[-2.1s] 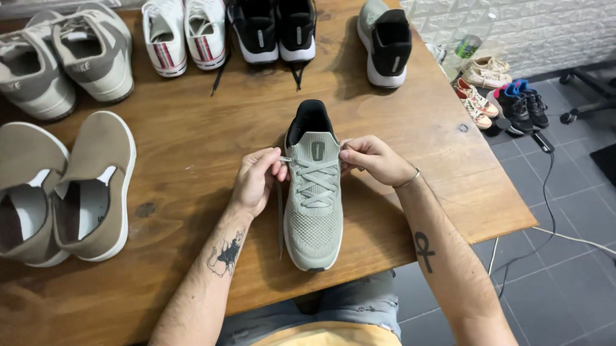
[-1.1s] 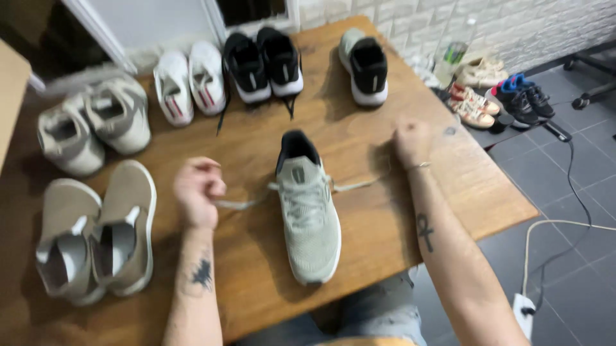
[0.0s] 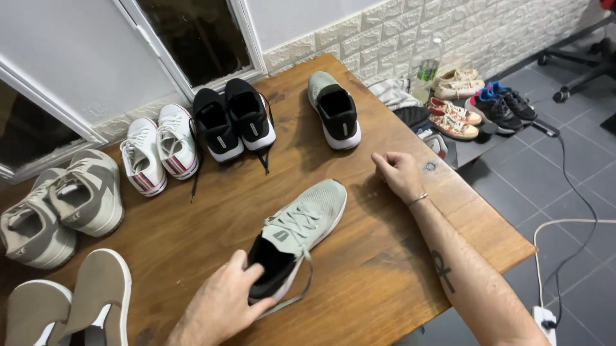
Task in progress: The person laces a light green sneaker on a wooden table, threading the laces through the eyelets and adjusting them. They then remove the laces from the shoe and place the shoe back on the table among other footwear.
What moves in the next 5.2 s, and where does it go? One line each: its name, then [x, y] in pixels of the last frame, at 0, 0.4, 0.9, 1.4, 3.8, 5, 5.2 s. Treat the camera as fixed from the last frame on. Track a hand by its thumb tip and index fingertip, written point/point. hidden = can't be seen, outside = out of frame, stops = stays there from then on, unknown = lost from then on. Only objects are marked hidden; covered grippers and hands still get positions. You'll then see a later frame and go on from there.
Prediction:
light green sneaker: [294, 235] [287, 197] [294, 127] [282, 90] [291, 96] stops
gray-green shoelace: hidden hidden hidden hidden outside [336, 207] [336, 207]
left hand: [274, 301]/[256, 283] [304, 244]/[283, 243] [317, 154]/[304, 151] [303, 109]/[287, 108] outside [211, 193]/[209, 206] [212, 187]/[204, 204]
right hand: [373, 154]/[384, 175] [371, 155]/[384, 176] [369, 161]/[375, 176] [368, 162]/[376, 175] [372, 189]/[365, 184] [382, 151]/[382, 159] [360, 155]/[369, 157]

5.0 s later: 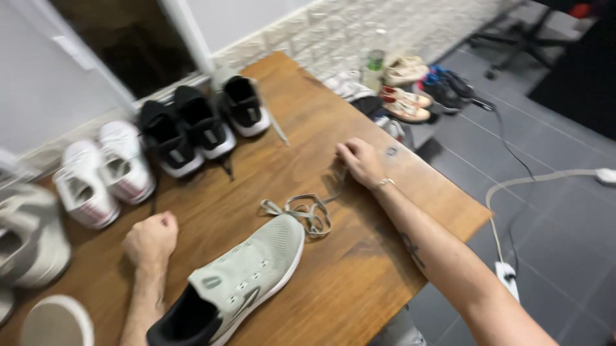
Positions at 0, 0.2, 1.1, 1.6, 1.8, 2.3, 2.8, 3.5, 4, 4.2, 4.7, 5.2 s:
gray-green shoelace: [303, 211] [303, 211] [303, 211] [303, 211] [303, 211] [303, 211] [303, 211] [303, 211] [303, 211] [303, 211] [336, 180] [332, 177]
left hand: [166, 214]/[167, 228] [167, 208]/[161, 227] [208, 208]/[202, 191] [212, 206]/[200, 184] [210, 202]/[202, 186] [210, 200]/[202, 185] [210, 199]/[204, 184] [208, 201]/[201, 184] [206, 201]/[201, 184] [207, 202]/[202, 185] [192, 209]/[189, 229] [282, 246]/[288, 247]
right hand: [338, 145]/[340, 153] [318, 153]/[327, 153] [300, 159]/[303, 143] [302, 150]/[302, 142] [302, 149]/[300, 139] [305, 149]/[302, 137] [305, 149]/[302, 138] [301, 149]/[299, 138] [297, 146]/[297, 142] [293, 194]/[287, 176] [348, 155]/[345, 151] [335, 169]/[328, 171]

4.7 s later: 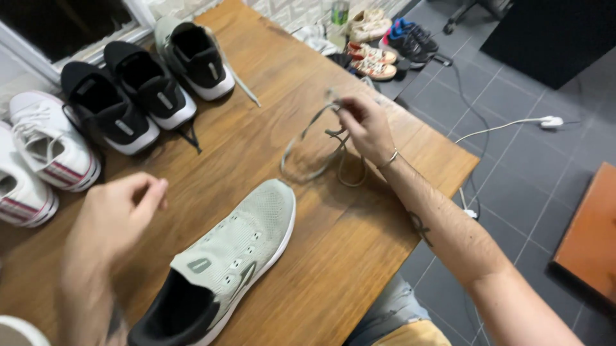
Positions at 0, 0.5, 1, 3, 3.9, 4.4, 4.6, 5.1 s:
light green sneaker: [219, 264] [219, 264] [219, 264] [241, 245] [168, 341] outside stops
gray-green shoelace: [325, 139] [326, 135] [330, 185] [320, 228] [322, 231] [346, 238] [344, 265] [318, 254]
left hand: [163, 186]/[163, 211] [289, 216]/[295, 215] [186, 269]/[191, 286] [224, 269]/[241, 248] [166, 242]/[214, 236] [347, 259]/[353, 207] [318, 240]/[327, 210] [270, 260]/[272, 286]
right hand: [338, 109]/[334, 106] [330, 124]/[320, 128] [361, 218]/[351, 217] [342, 276]/[326, 262] [406, 223]/[385, 235] [381, 256]/[379, 238] [407, 229]/[408, 215] [390, 177]/[390, 174]

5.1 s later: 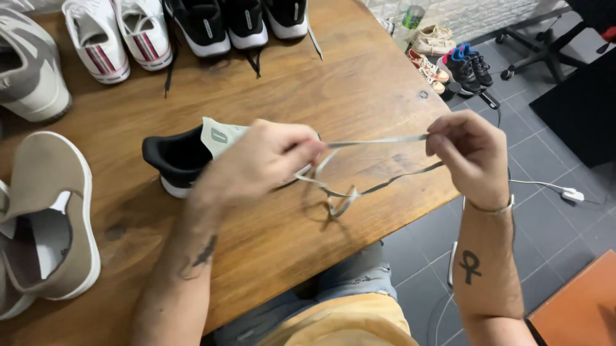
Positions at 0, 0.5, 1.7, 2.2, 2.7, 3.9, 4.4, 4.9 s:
light green sneaker: [217, 149] [217, 149] [217, 149] [217, 149] [217, 149] [217, 149] [252, 160] [267, 167]
gray-green shoelace: [351, 173] [376, 118] [426, 151] [424, 153] [435, 155] [428, 154] [423, 155] [423, 155]
left hand: [325, 147]/[316, 171] [194, 126]/[200, 154] [335, 185]/[317, 189] [314, 155]/[315, 146] [307, 151]/[311, 148] [287, 136]/[291, 133] [199, 105]/[195, 125] [215, 109]/[257, 133]
right hand: [431, 135]/[432, 132] [454, 107]/[451, 109] [334, 176]/[323, 175] [314, 174]/[305, 125] [313, 152]/[310, 150] [295, 132]/[296, 131] [300, 129]/[301, 123] [298, 139]/[297, 133]

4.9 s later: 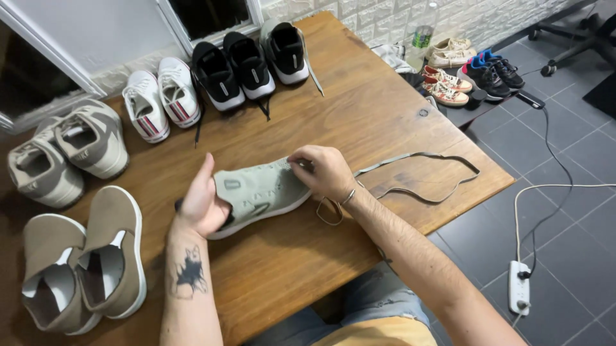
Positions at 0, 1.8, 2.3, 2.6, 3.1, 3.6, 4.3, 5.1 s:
light green sneaker: [250, 192] hidden hidden hidden [269, 183] [254, 190] [266, 196] [262, 195]
gray-green shoelace: [409, 168] [474, 148] [461, 127] [459, 116] [374, 115] [342, 123] [346, 122] [353, 117]
right hand: [292, 166]/[291, 161] [292, 170]/[291, 168] [288, 171]/[287, 170] [291, 169]/[289, 166] [290, 167]/[291, 168] [293, 166]/[293, 162] [297, 175]/[299, 175] [304, 154]/[305, 134]

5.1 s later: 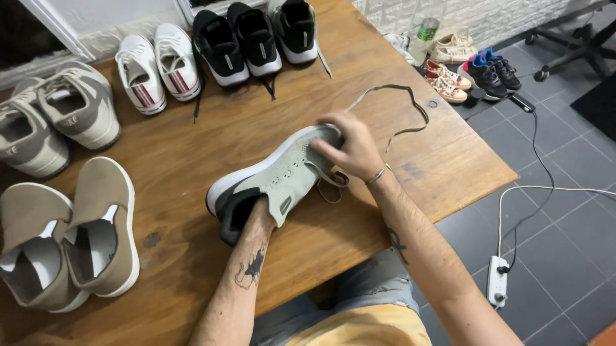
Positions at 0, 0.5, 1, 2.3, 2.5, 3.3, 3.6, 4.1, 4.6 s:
light green sneaker: [274, 181] [277, 173] [288, 147] [294, 153] [290, 156] [283, 159] [282, 159] [280, 157] [278, 155]
gray-green shoelace: [375, 104] [379, 100] [224, 155] [423, 132] [423, 132] [423, 132] [423, 132] [423, 132] [390, 119]
left hand: [268, 201]/[269, 199] [258, 205]/[259, 207] [45, 209]/[61, 218] [298, 163]/[289, 179] [293, 161]/[287, 171] [277, 150]/[293, 153] [279, 152]/[289, 155] [273, 147]/[276, 155] [273, 142]/[278, 154]
right hand: [314, 140]/[317, 119] [316, 142]/[322, 123] [331, 116]/[338, 110] [337, 117]/[343, 106] [337, 117]/[342, 105] [332, 123]/[332, 107] [330, 124]/[331, 105] [335, 121]/[336, 99] [309, 137]/[318, 133]

